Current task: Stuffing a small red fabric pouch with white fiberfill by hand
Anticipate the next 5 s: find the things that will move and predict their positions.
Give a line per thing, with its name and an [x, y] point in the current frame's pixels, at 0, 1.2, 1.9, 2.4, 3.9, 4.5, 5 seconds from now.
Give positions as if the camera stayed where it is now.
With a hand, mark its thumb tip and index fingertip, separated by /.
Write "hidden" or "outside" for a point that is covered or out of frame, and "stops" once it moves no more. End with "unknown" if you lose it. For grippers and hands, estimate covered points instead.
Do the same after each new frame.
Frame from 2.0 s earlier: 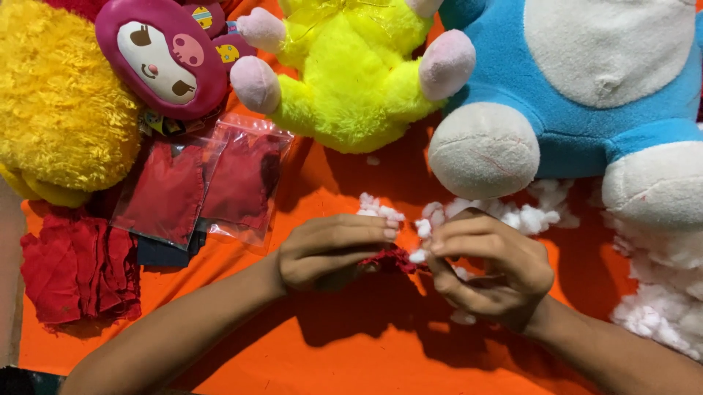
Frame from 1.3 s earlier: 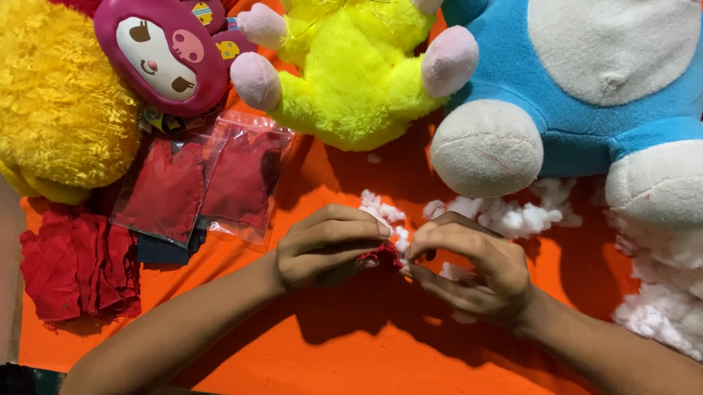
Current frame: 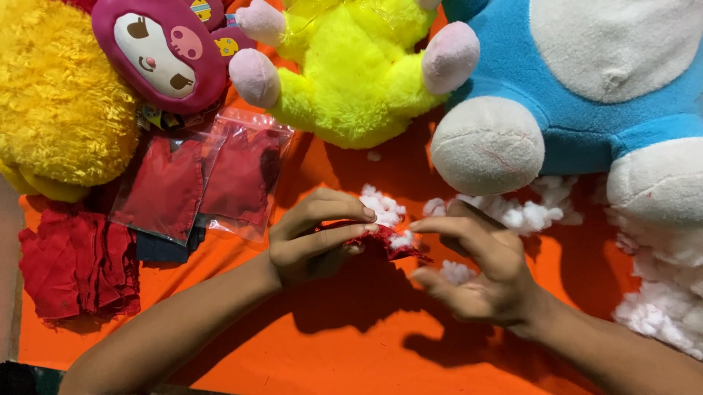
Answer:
small red fabric pouch: [382, 241] [382, 251] [374, 258] [378, 246] [382, 266] stops
left hand: [353, 246]/[368, 227] [368, 248]/[385, 255] [371, 255]/[385, 261] [382, 253]/[385, 226] [376, 268]/[401, 235] [386, 279]/[388, 241] [392, 282]/[396, 248]
right hand: [413, 276]/[416, 226] [419, 257]/[390, 257] [409, 254]/[390, 258] [412, 245]/[399, 256] [395, 305]/[387, 272] [399, 284]/[396, 260] [390, 281]/[413, 268]

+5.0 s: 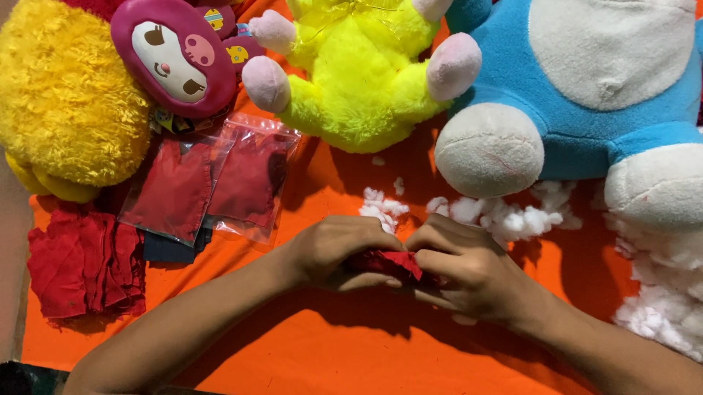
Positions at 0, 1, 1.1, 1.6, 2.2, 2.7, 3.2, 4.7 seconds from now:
small red fabric pouch: [384, 263] [326, 222] [330, 225] [364, 256] [363, 253] [371, 250] [373, 248] [387, 243]
white fiberfill clump: [382, 210] [382, 210] [379, 212] [398, 227] [437, 248] [413, 251] [414, 244] [425, 246]
left hand: [397, 283]/[401, 250] [302, 217]/[309, 194] [306, 220]/[316, 196] [349, 243]/[388, 220] [348, 243]/[366, 224] [373, 256]/[376, 228] [382, 253]/[383, 230] [377, 254]/[388, 240]
right hand: [394, 282]/[417, 270] [401, 258]/[380, 222] [396, 270]/[386, 221] [420, 259]/[410, 236] [445, 271]/[454, 255] [426, 266]/[418, 247] [413, 267]/[416, 247] [440, 273]/[439, 256]

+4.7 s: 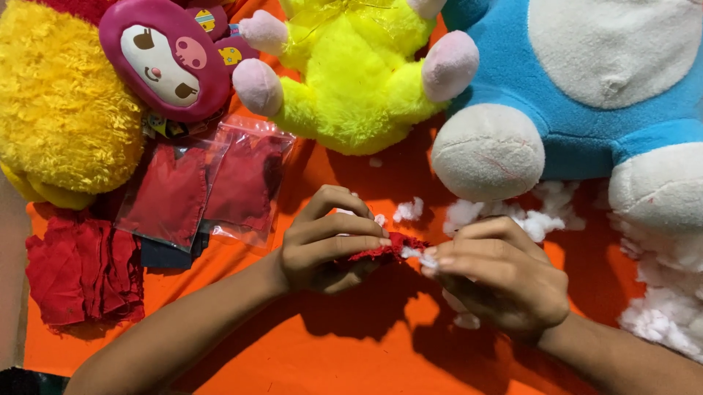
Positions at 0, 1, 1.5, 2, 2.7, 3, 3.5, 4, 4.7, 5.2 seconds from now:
small red fabric pouch: [384, 248] [375, 257] [385, 265] [394, 273] [377, 263] [351, 241] [350, 207] [371, 244] [374, 246] [368, 250]
small white fiberfill tuft: [408, 210] [408, 210] [408, 210] [408, 210] [408, 210] [408, 210] [410, 225] [425, 250] [434, 255] [417, 257]
left hand: [374, 261]/[385, 245] [374, 257]/[385, 246] [370, 275]/[386, 256] [386, 280]/[401, 256] [390, 292]/[377, 239] [330, 238]/[332, 206] [318, 197]/[328, 183] [356, 252]/[361, 215] [366, 259]/[368, 223] [371, 265]/[373, 228]
right hand: [439, 278]/[438, 262] [432, 271]/[398, 242] [412, 274]/[408, 263] [409, 270]/[431, 275] [416, 281]/[420, 280] [412, 280]/[400, 249] [422, 248]/[414, 224] [436, 257]/[432, 240] [446, 265]/[450, 255] [424, 274]/[424, 263]

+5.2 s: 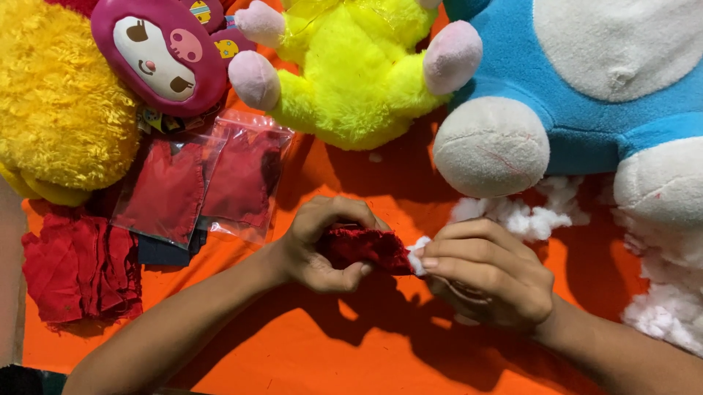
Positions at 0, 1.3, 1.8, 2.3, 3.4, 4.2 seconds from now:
small red fabric pouch: [368, 248] [384, 247] [381, 228] [385, 229] [386, 234] [390, 243]
small white fiberfill tuft: [418, 256] [404, 248] [398, 257] hidden hidden hidden
left hand: [371, 263]/[373, 226] [370, 249]/[385, 242] [374, 259]/[386, 260] [374, 262]/[388, 258] [375, 253]/[379, 232] [376, 258]/[389, 245]
right hand: [425, 273]/[425, 261] [415, 272]/[409, 254] [416, 271]/[403, 254] [403, 274]/[394, 242] [413, 264]/[406, 228] [423, 262]/[424, 245]

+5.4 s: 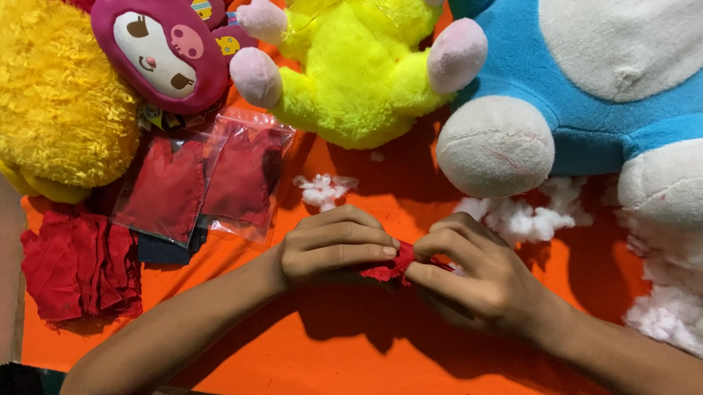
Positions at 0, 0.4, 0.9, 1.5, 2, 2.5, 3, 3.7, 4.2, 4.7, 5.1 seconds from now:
small red fabric pouch: [390, 263] [390, 254] [386, 255] [383, 248] [384, 248] [383, 248] [388, 249] [370, 233] [373, 190] [372, 187] [371, 256]
left hand: [378, 266]/[393, 246] [399, 288]/[398, 235] [386, 265]/[395, 209] [389, 269]/[381, 219] [383, 260]/[390, 221] [386, 260]/[386, 219] [385, 260]/[394, 230] [374, 249]/[372, 213] [364, 192]/[346, 167] [376, 195]/[354, 170] [349, 247]/[356, 207]
right hand: [413, 276]/[412, 266] [427, 256]/[436, 274] [414, 266]/[418, 273] [411, 277]/[430, 257] [404, 284]/[412, 265] [418, 273]/[431, 259] [408, 268]/[420, 256] [426, 271]/[421, 240] [394, 270]/[398, 252] [393, 266]/[406, 260] [407, 274]/[405, 229]

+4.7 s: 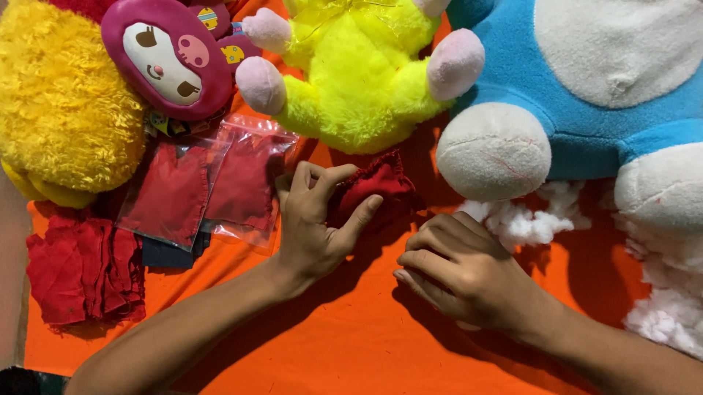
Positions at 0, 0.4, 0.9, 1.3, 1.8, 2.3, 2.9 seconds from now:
small red fabric pouch: [373, 192] [373, 259] [366, 224] [367, 210] [391, 240] [391, 240] [389, 234]
white fiberfill piece: hidden hidden hidden hidden [470, 273] [440, 255] [465, 230]
left hand: [377, 199]/[356, 175] [351, 250]/[358, 211] [345, 207]/[360, 193] [351, 219]/[363, 188] [375, 256]/[382, 214] [400, 253]/[388, 224] [384, 240]/[385, 219]
right hand: [394, 269]/[407, 264] [408, 277]/[406, 233] [428, 252]/[429, 236] [453, 235]/[436, 205] [485, 263]/[475, 274] [454, 243]/[433, 227] [488, 257]/[469, 225]

